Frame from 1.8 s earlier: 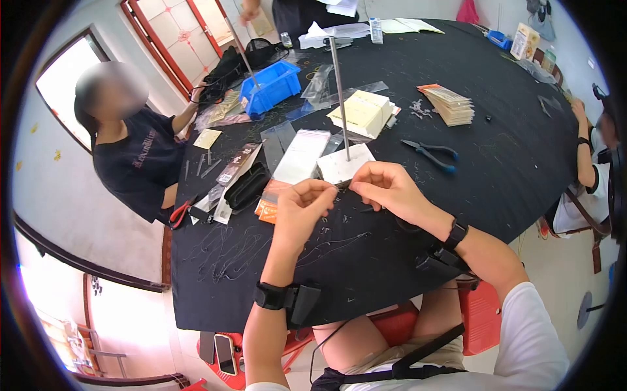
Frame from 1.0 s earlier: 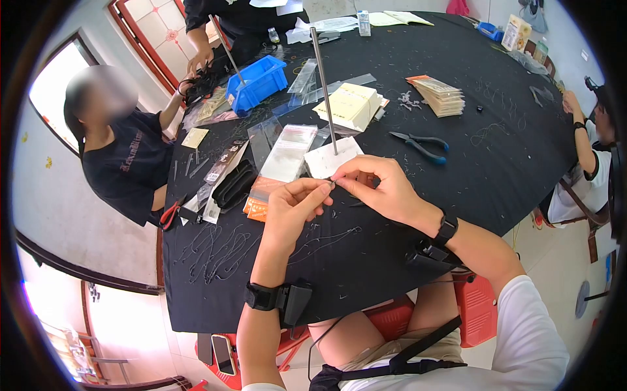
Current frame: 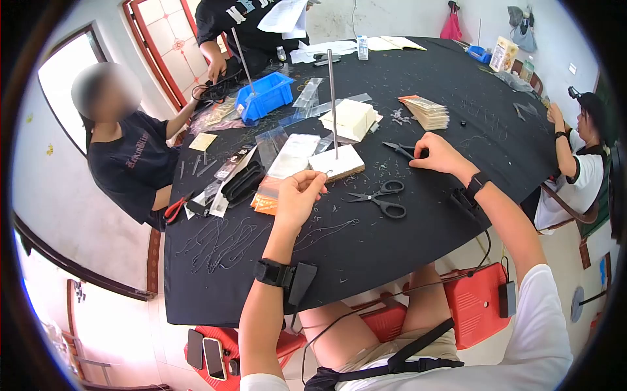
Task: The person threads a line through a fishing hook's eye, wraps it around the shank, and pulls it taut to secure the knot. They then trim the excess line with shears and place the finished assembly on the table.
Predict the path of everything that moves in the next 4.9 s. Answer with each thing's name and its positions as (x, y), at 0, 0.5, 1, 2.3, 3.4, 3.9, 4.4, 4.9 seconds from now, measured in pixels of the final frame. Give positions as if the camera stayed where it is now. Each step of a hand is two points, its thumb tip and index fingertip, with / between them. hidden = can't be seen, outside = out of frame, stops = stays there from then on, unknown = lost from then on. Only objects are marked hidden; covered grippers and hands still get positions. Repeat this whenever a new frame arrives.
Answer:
blue-handled pliers: (407, 152) (390, 144) (358, 156) (352, 165) (354, 167) (414, 159) (403, 153) (403, 153)
black scissors: (379, 198) (379, 198) (379, 198) (379, 198) (379, 198) (379, 198) (379, 198) (377, 165)
fishing hook with looped line: (326, 175) (320, 169) (315, 167) (318, 171) (316, 170) (320, 171) (317, 170) (308, 164)
left hand: (325, 176)/(327, 176) (319, 172)/(320, 174) (313, 169)/(313, 171) (315, 173)/(316, 174) (314, 171)/(314, 172) (316, 174)/(316, 175) (314, 171)/(316, 171) (304, 166)/(307, 165)
right hand: (413, 163)/(420, 157) (410, 140)/(404, 160) (366, 188)/(376, 181) (364, 198)/(377, 190) (365, 195)/(378, 190) (417, 172)/(424, 171) (401, 185)/(404, 173) (383, 175)/(377, 179)

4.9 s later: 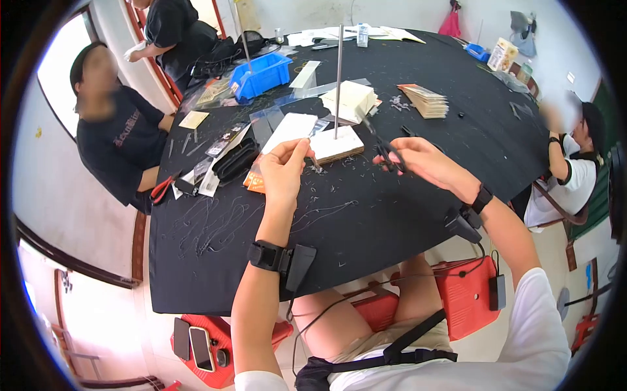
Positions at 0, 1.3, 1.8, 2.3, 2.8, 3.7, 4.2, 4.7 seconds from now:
black scissors: (382, 145) (332, 151) (333, 152) (334, 152) (332, 152) (332, 154) stops
fishing hook with looped line: (310, 140) (297, 133) stops
left hand: (306, 141)/(308, 141) (295, 134)/(296, 137) stops
right hand: (389, 154)/(381, 158) (345, 165)/(355, 152) (345, 165)/(355, 156) (346, 166)/(354, 157) (346, 166)/(354, 159) (345, 170)/(356, 162) stops

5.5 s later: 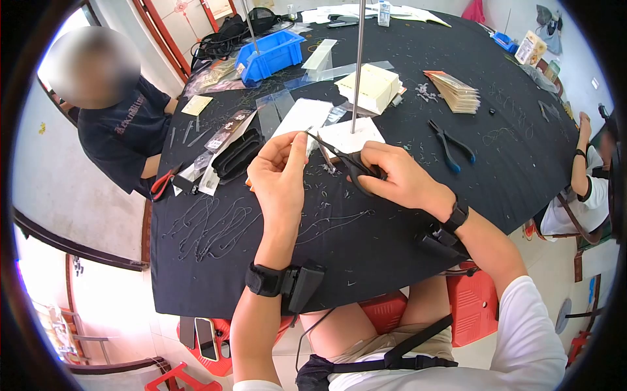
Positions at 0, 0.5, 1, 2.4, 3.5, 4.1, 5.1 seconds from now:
black scissors: (348, 160) (348, 161) (349, 160) (348, 161) (346, 162) (348, 163) (359, 149)
right hand: (360, 181)/(378, 174) (362, 180)/(381, 173) (363, 182)/(378, 173) (360, 180)/(379, 174) (357, 184)/(377, 181) (359, 184)/(376, 185) (372, 172)/(387, 168)

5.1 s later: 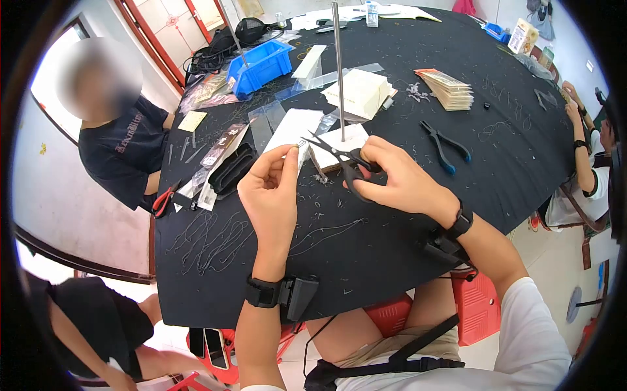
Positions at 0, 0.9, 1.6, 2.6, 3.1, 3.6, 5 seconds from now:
black scissors: (346, 159) (339, 168) (339, 169) (338, 171) (338, 171) (337, 173) (359, 183)
fishing hook with looped line: (298, 146) (296, 147) (296, 147) (297, 147) (297, 148) (299, 148) (322, 156)
left hand: (293, 153)/(293, 149) (292, 156)/(291, 149) (292, 154)/(292, 150) (294, 153)/(292, 148) (294, 155)/(292, 150) (296, 157)/(294, 151) (315, 162)/(315, 155)
right hand: (360, 181)/(376, 176) (356, 190)/(368, 181) (355, 191)/(369, 183) (354, 193)/(372, 188) (353, 192)/(375, 184) (357, 194)/(378, 186) (373, 192)/(378, 178)

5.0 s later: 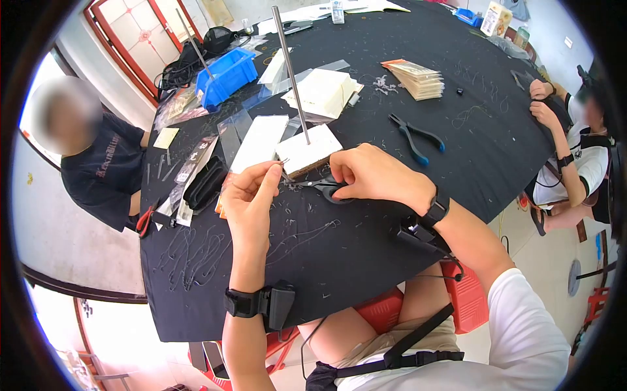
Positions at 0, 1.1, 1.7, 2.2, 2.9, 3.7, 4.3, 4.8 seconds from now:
fishing hook with looped line: (282, 163) (309, 176) (312, 179) (313, 179) (310, 172) (380, 206) (358, 197) (298, 243)
left hand: (276, 170)/(276, 163) (300, 178)/(302, 174) (301, 179)/(307, 175) unknown
right hand: (340, 194)/(345, 179) (322, 181)/(324, 171) (325, 184)/(329, 174) (324, 188)/(330, 177) (327, 183)/(333, 174) (414, 209)/(419, 204) (406, 207)/(412, 204) (345, 243)/(350, 239)

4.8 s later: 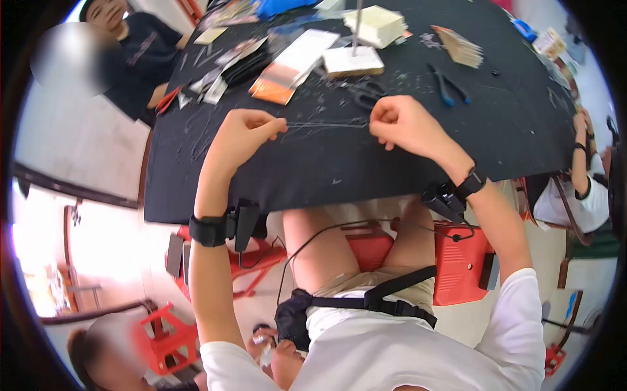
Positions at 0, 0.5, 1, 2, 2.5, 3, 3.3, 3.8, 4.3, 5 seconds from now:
fishing hook with looped line: (326, 124) (319, 143) (321, 146) stops
fishing hook with looped line: hidden hidden (237, 130) (237, 130) (237, 130) (243, 127) (235, 120) (349, 68) (341, 62) (374, 57)
left hand: (283, 121)/(283, 129) (276, 151)/(270, 160) (279, 153)/(269, 159) (277, 150)/(269, 160) (230, 131)/(229, 129) (237, 132)/(235, 128) (228, 122)/(226, 120) (336, 42)/(337, 47) (335, 49)/(338, 54) (367, 72)/(368, 79)
right hand: (372, 129)/(376, 130) (361, 136)/(364, 138) (368, 136)/(369, 137) (378, 129)/(376, 133) (383, 122)/(381, 127) (383, 123)/(382, 127) (383, 122)/(383, 127) (354, 40)/(324, 59) (359, 60)/(345, 66) (385, 39)/(371, 38)

